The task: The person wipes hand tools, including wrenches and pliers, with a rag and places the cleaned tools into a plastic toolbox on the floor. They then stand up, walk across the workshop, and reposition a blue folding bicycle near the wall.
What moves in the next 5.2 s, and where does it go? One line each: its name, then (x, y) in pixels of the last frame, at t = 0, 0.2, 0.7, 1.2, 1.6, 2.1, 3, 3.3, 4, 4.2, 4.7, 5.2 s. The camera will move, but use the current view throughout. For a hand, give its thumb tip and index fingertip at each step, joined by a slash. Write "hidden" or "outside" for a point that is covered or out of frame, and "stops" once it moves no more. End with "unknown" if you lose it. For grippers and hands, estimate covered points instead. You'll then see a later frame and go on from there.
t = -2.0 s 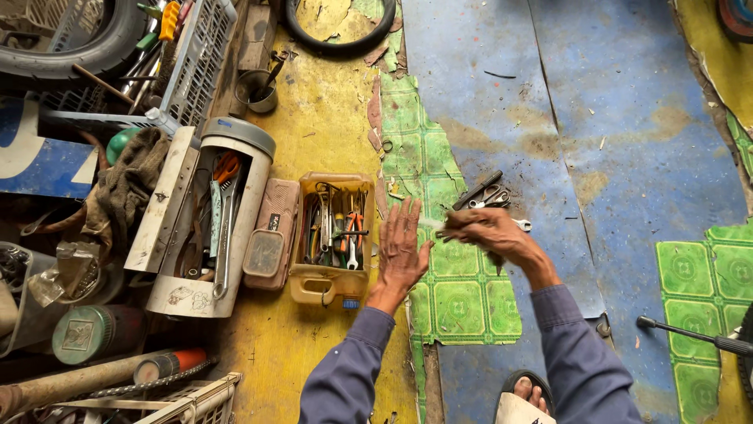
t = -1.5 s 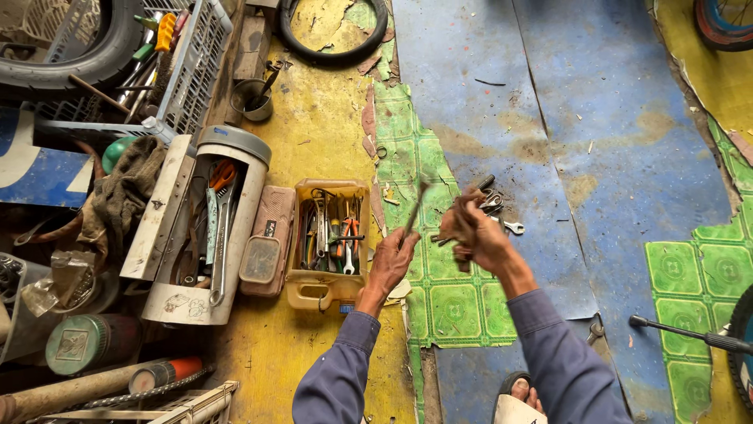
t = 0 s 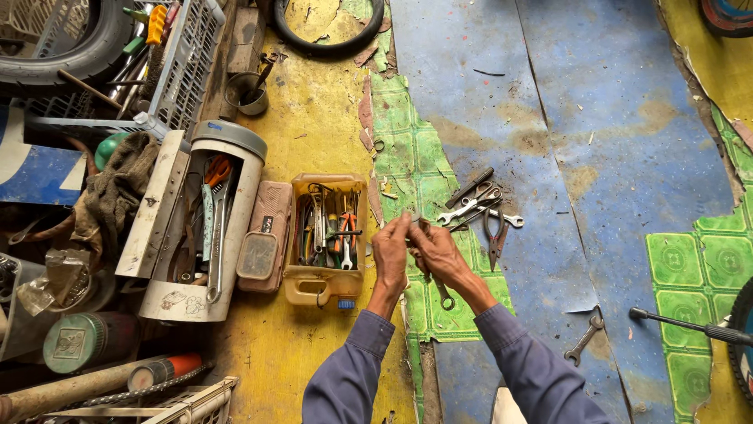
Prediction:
brown rag: (421, 245) (412, 246) (390, 262) (431, 226) (491, 215) (527, 232) (494, 249) (501, 245) (440, 245) (470, 221) (433, 226) (426, 220)
silver combination wrench: (438, 283) (424, 272) (367, 227) (412, 228) (462, 251) (375, 217) (312, 212) (312, 223) stops
dark needle-nose pliers: (495, 239) (495, 239) (495, 239) (495, 239) (495, 239) (495, 239) (495, 227) (501, 224) (423, 257) (423, 236) (430, 223) (440, 237)
left hand: (404, 216)/(417, 221) (392, 217)/(399, 221) (359, 212)/(368, 211) (413, 227)/(421, 233) (461, 263)/(451, 276) (380, 227)/(383, 241) (310, 245)/(305, 227) (336, 233)/(333, 221) (410, 262)/(405, 250) (412, 251)/(405, 247) (425, 241)/(430, 244) (425, 245)/(435, 250)
right hand: (411, 226)/(411, 246) (399, 234)/(402, 254) (385, 246)/(387, 272) (436, 208)/(424, 230) (491, 202)/(479, 217) (546, 206)/(525, 220) (482, 252)/(504, 248) (492, 248)/(502, 251) (428, 253)/(439, 259) (462, 205)/(460, 229) (428, 225)/(425, 222) (458, 208)/(430, 212)

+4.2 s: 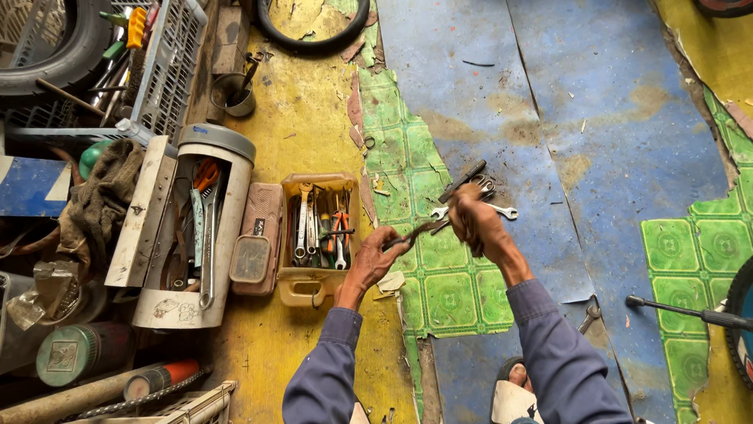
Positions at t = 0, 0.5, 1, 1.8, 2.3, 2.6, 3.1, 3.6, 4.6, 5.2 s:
brown rag: (464, 214) (427, 221) (419, 215) (451, 219) (470, 205) (425, 225) (434, 217) (418, 229) (404, 233) (386, 250)
dark needle-nose pliers: (414, 233) (418, 221) (429, 235) (443, 243) (430, 229) (425, 224) (425, 230) (405, 231) (390, 233) (373, 238)
left hand: (407, 247)/(400, 243) (419, 237)/(424, 239) (420, 241)/(429, 246) (432, 238)/(445, 253) (424, 234)/(441, 246) (410, 234)/(429, 252) (413, 228)/(418, 234) (403, 227)/(407, 221) (391, 231)/(404, 230) (366, 224)/(381, 225)
right hand: (455, 199)/(454, 223) (422, 221)/(419, 218) (451, 203)/(424, 208) (484, 201)/(451, 207) (484, 182)/(464, 196) (434, 209)/(409, 219) (437, 207)/(431, 239) (428, 211)/(416, 238) (405, 244)/(399, 232) (392, 249)/(393, 266)

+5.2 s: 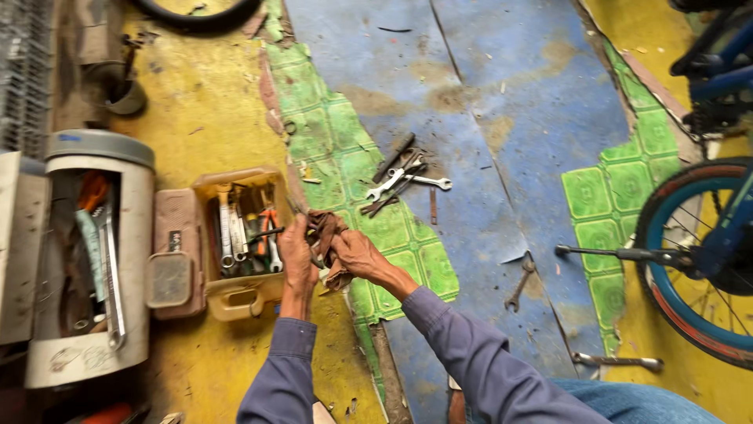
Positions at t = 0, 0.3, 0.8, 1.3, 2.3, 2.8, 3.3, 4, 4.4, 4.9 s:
brown rag: (327, 239) (407, 232) (522, 274) (516, 272) (401, 187) (387, 205) (377, 209) (359, 245) (344, 225) (342, 234)
dark needle-nose pliers: (308, 232) (250, 207) (237, 208) (249, 221) stops
dark open-end wrench: (520, 284) (520, 284) hidden hidden (393, 219) (384, 197) (380, 222) (344, 217) (334, 218) (321, 222)
left hand: (302, 216)/(318, 215) (262, 211)/(262, 214) (255, 219)/(232, 206) (249, 222)/(246, 206) (391, 218)/(392, 224) (385, 215)/(390, 230) (392, 229)/(397, 242) (338, 210)/(344, 205) (324, 208)/(344, 205) (304, 206)/(319, 205)
right hand: (333, 238)/(338, 254) (399, 230)/(404, 231) (507, 272)/(525, 255) (510, 253)/(521, 250) (395, 186)/(389, 197) (392, 208)/(383, 193) (380, 190)/(373, 200) (355, 214)/(351, 236) (343, 216)/(336, 229) (333, 234)/(339, 246)

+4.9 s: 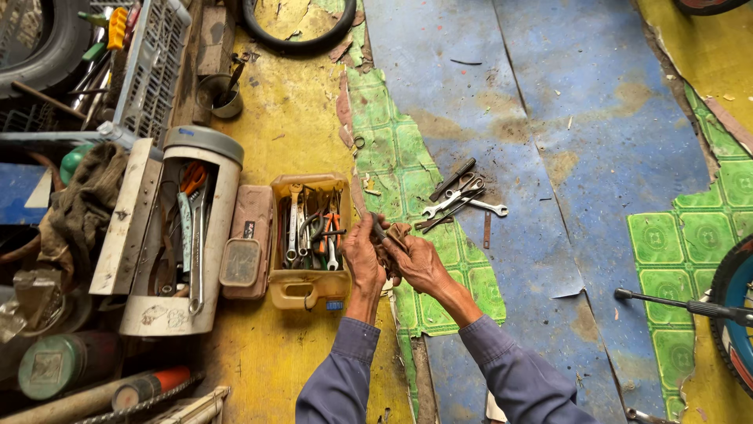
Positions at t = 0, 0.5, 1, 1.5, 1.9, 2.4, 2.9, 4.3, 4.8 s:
brown rag: (394, 245) (406, 248) (424, 226) (412, 254) (495, 213) (488, 217) (482, 224) (477, 192) (426, 194)
dark open-end wrench: (379, 230) (361, 202) (417, 243) (405, 256) (336, 212) (317, 237) hidden hidden hidden
silver open-end wrench: (487, 206) (487, 206) (487, 206) (487, 206) (477, 206) (472, 210) (469, 211) (420, 209) (424, 226)
left hand: (363, 214)/(376, 216) (370, 208)/(378, 206) (421, 243)/(413, 256) (402, 261)/(394, 270) (339, 233)/(343, 229) (325, 252)/(325, 243) (300, 251)/(300, 238) (408, 228)/(413, 239) (422, 233)/(427, 242)
right hand: (387, 244)/(390, 256) (406, 231)/(403, 243) (423, 224)/(422, 217) (408, 241)/(406, 240) (484, 213)/(491, 217) (489, 229)/(495, 217) (482, 228)/(490, 222) (464, 179)/(461, 190) (428, 186)/(415, 191)

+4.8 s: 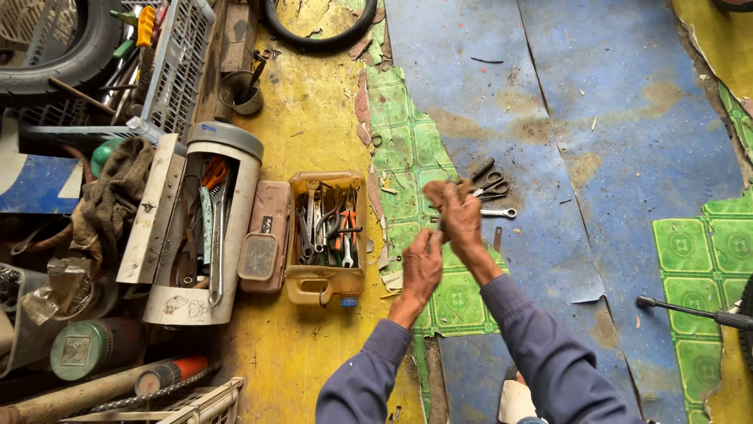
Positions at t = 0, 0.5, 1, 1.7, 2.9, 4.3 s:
brown rag: (442, 193) (454, 195) (426, 215) (394, 252) (480, 214) (440, 212)
silver open-end wrench: (440, 226) (450, 230) (410, 219) (364, 229) (308, 220) hidden
silver combination wrench: (487, 213) (487, 213) (487, 213) (487, 213) (487, 213) (447, 187)
left hand: (438, 233)/(443, 242) (446, 244)/(449, 251) (416, 218)/(407, 220) (333, 209)/(351, 208) (318, 241)/(311, 222) (439, 240)/(443, 253)
right hand: (444, 186)/(431, 191) (455, 189)/(440, 196) (419, 219)/(417, 224) (398, 238)/(392, 244) (469, 218)/(475, 224) (429, 204)/(432, 217)

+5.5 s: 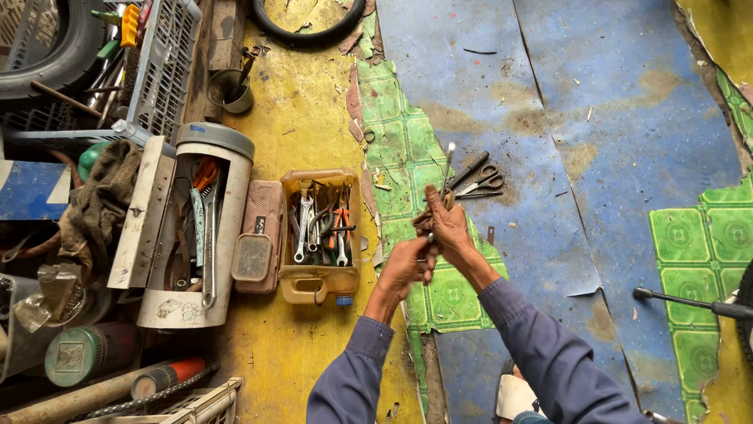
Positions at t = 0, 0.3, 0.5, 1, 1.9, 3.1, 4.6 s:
brown rag: (433, 214) (419, 229) (408, 238) (390, 248) (464, 211) (482, 187) (462, 230)
silver combination wrench: (445, 183) (400, 212) (385, 224) (375, 233) (317, 222) (315, 228) (315, 228)
thin dark metal rod: (476, 196) (476, 196) (476, 196) (476, 196) (484, 199) (465, 220) (332, 213)
left hand: (427, 238)/(433, 254) (403, 221)/(409, 225) (389, 220)/(400, 226) (365, 217)/(375, 220) (320, 239)/(311, 221) (451, 246)/(441, 264) (335, 246)/(336, 260)
right hand: (433, 189)/(430, 211) (412, 215)/(410, 231) (399, 223)/(402, 234) (394, 223)/(385, 248) (476, 226)/(467, 200) (499, 151)/(487, 178) (465, 240)/(462, 232)

